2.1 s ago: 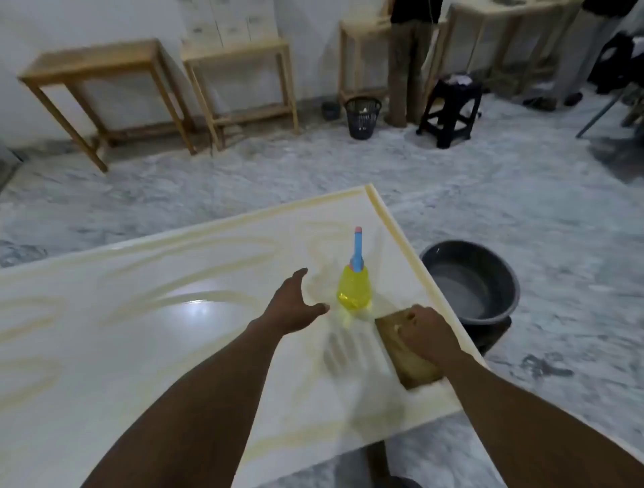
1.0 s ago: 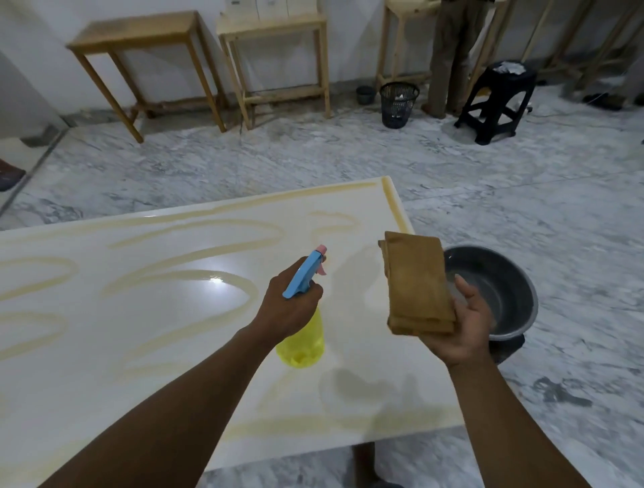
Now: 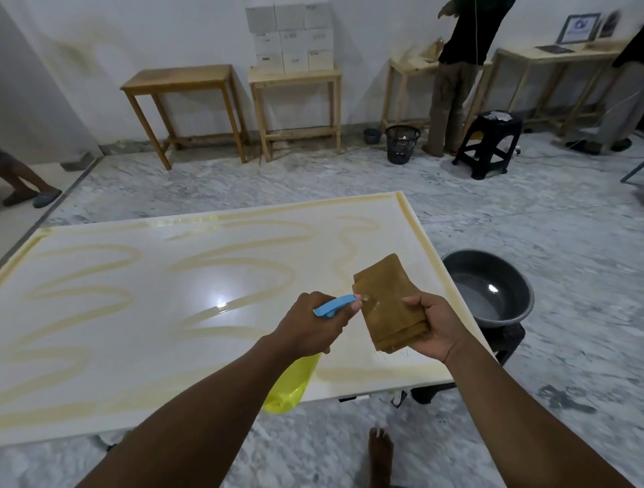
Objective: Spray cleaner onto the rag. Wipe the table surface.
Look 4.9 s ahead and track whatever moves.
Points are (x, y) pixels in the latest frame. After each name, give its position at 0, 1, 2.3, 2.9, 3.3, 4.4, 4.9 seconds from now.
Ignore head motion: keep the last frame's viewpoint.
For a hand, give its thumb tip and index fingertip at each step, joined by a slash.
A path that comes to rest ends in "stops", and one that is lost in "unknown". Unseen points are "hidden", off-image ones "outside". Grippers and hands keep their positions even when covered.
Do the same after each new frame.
yellow spray bottle with blue trigger: (302, 364) (310, 240) (276, 334) (309, 285) (331, 251) (312, 310) (342, 298)
folded brown rag: (390, 304) (368, 190) (336, 328) (387, 239) (387, 224) (402, 245) (404, 295)
left hand: (357, 300)/(344, 320) (330, 207)/(331, 210) (290, 279)/(295, 280) (325, 237)/(330, 243) (339, 222)/(344, 222) (329, 249)/(334, 254) (357, 253)/(361, 253)
right hand: (401, 302)/(385, 285) (374, 197)/(364, 197) (326, 339)/(315, 328) (387, 234)/(378, 234) (383, 235)/(372, 227) (401, 243)/(392, 242) (401, 313)/(387, 294)

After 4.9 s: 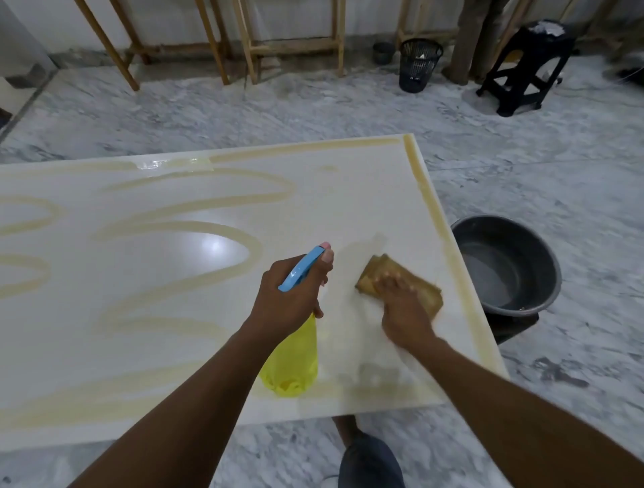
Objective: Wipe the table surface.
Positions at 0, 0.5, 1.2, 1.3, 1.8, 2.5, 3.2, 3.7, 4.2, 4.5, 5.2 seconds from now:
yellow spray bottle with blue trigger: (295, 334) (215, 416) (241, 193) (242, 197) (216, 273) outside (99, 228) (87, 305) outside outside (105, 243)
folded brown rag: (399, 287) (371, 347) (333, 130) (334, 152) (320, 243) (284, 336) (269, 172) (259, 212) (177, 355) (189, 314) (289, 182)
left hand: (330, 248)/(336, 250) (259, 291)/(266, 295) (265, 133)/(272, 136) (261, 146)/(270, 147) (230, 201)/(237, 195) (58, 371)/(93, 360) (130, 164)/(142, 164) (109, 239)/(125, 232) outside/(11, 419) outside/(5, 336) (133, 181)/(141, 182)
right hand: (394, 309)/(378, 281) (384, 334)/(371, 327) (340, 142)/(326, 130) (331, 164)/(319, 153) (319, 263)/(299, 250) (289, 324)/(276, 318) (266, 173)/(265, 161) (244, 224)/(245, 211) (184, 357)/(184, 355) (191, 304)/(181, 305) (286, 200)/(283, 197)

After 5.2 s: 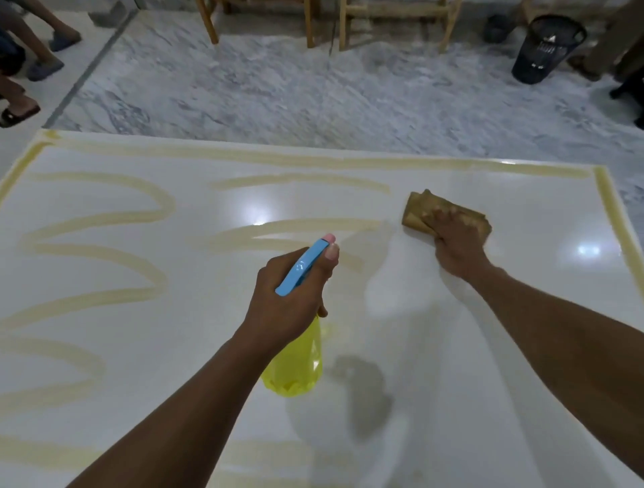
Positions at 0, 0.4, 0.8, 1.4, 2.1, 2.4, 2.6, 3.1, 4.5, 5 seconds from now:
yellow spray bottle with blue trigger: (297, 330) outside outside (226, 320) (232, 337) outside outside outside outside outside
folded brown rag: (447, 216) (426, 366) (393, 470) (385, 165) (363, 235) (338, 320) (308, 404) (331, 318) (253, 438) (444, 269)
left hand: (338, 241)/(343, 241) (320, 401)/(332, 412) outside (278, 212)/(288, 212) (268, 246)/(277, 242) (195, 378)/(224, 356) outside (103, 414)/(149, 384) outside/(138, 477) (285, 396)/(307, 353)
right hand: (442, 241)/(428, 231) (419, 400)/(397, 360) (409, 479)/(387, 462) (403, 178)/(386, 167) (351, 255)/(347, 231) (321, 347)/(318, 311) (290, 439)/(285, 393) (341, 298)/(329, 295) (235, 467)/(221, 437) (454, 269)/(438, 259)

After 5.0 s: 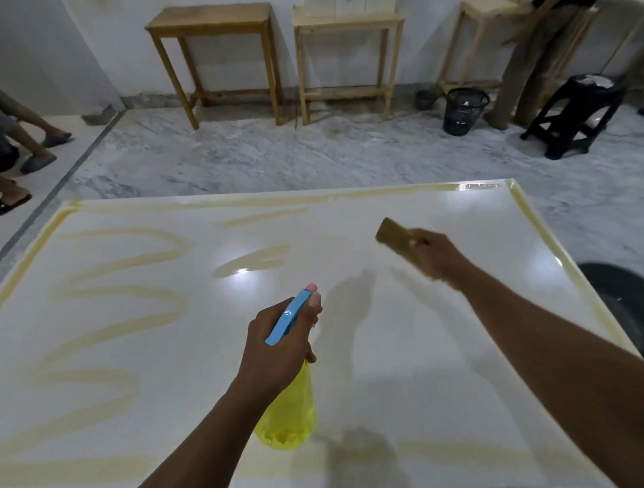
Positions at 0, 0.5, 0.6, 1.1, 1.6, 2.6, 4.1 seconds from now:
yellow spray bottle with blue trigger: (287, 382) (372, 285) (371, 290) (276, 450) (83, 447) (139, 307) (119, 274)
folded brown rag: (406, 246) (423, 239) (420, 251) (364, 388) (283, 284) (281, 250) (244, 194)
left hand: (315, 295)/(322, 283) (397, 235)/(404, 240) (395, 238)/(402, 236) (317, 346)/(327, 337) (122, 321)/(158, 307) (170, 247)/(181, 241) (146, 217)/(153, 213)
right hand: (412, 244)/(401, 239) (413, 255)/(405, 241) (412, 268)/(402, 252) (353, 403)/(340, 381) (287, 272)/(273, 271) (278, 261)/(269, 254) (253, 200)/(239, 193)

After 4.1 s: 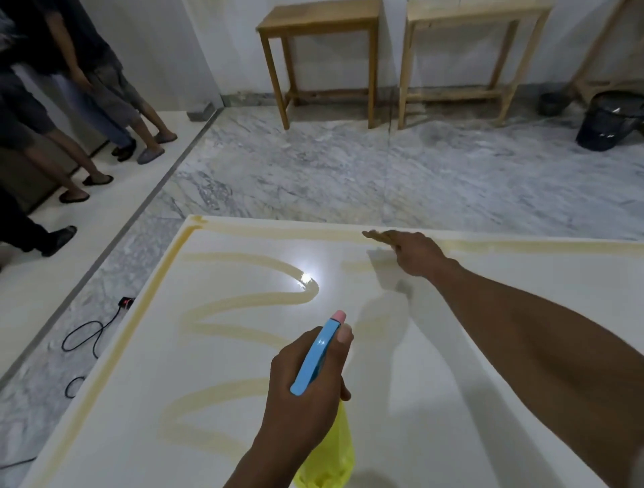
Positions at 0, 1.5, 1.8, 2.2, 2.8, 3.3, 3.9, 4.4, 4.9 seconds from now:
yellow spray bottle with blue trigger: (324, 423) outside (192, 450) (196, 474) outside outside (136, 415) outside outside
folded brown rag: (387, 238) (349, 306) (338, 251) (351, 305) outside (286, 395) (315, 259) (287, 349) outside
left hand: (347, 322)/(362, 322) (199, 452)/(222, 465) (235, 357)/(245, 351) (234, 374)/(244, 366) outside outside (168, 345)/(189, 363) (99, 428)/(130, 412) outside
right hand: (399, 248)/(380, 235) (354, 303)/(345, 306) (346, 262)/(339, 250) (342, 326)/(334, 305) outside (287, 381)/(283, 378) (301, 271)/(301, 257) (269, 372)/(268, 345) outside

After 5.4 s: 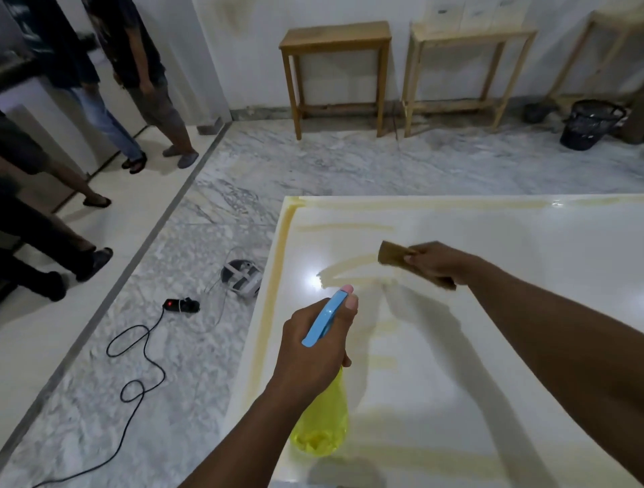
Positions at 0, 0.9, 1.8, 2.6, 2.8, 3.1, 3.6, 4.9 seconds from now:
yellow spray bottle with blue trigger: (322, 385) (305, 306) (234, 402) (276, 270) (270, 295) (238, 375) outside (267, 324)
folded brown rag: (412, 263) (384, 267) (379, 318) (351, 222) (352, 245) (349, 317) (335, 396) (380, 300)
left hand: (359, 297)/(370, 292) (328, 248)/(334, 241) (273, 303)/(280, 296) (293, 228)/(301, 222) (289, 239)/(297, 241) (270, 298)/(279, 291) (230, 407)/(243, 406) (291, 261)/(303, 259)
right hand: (407, 257)/(403, 258) (374, 282)/(366, 267) (376, 302)/(372, 306) (343, 232)/(337, 225) (344, 259)/(336, 249) (339, 335)/(330, 320) (335, 403)/(331, 406) (367, 321)/(365, 302)

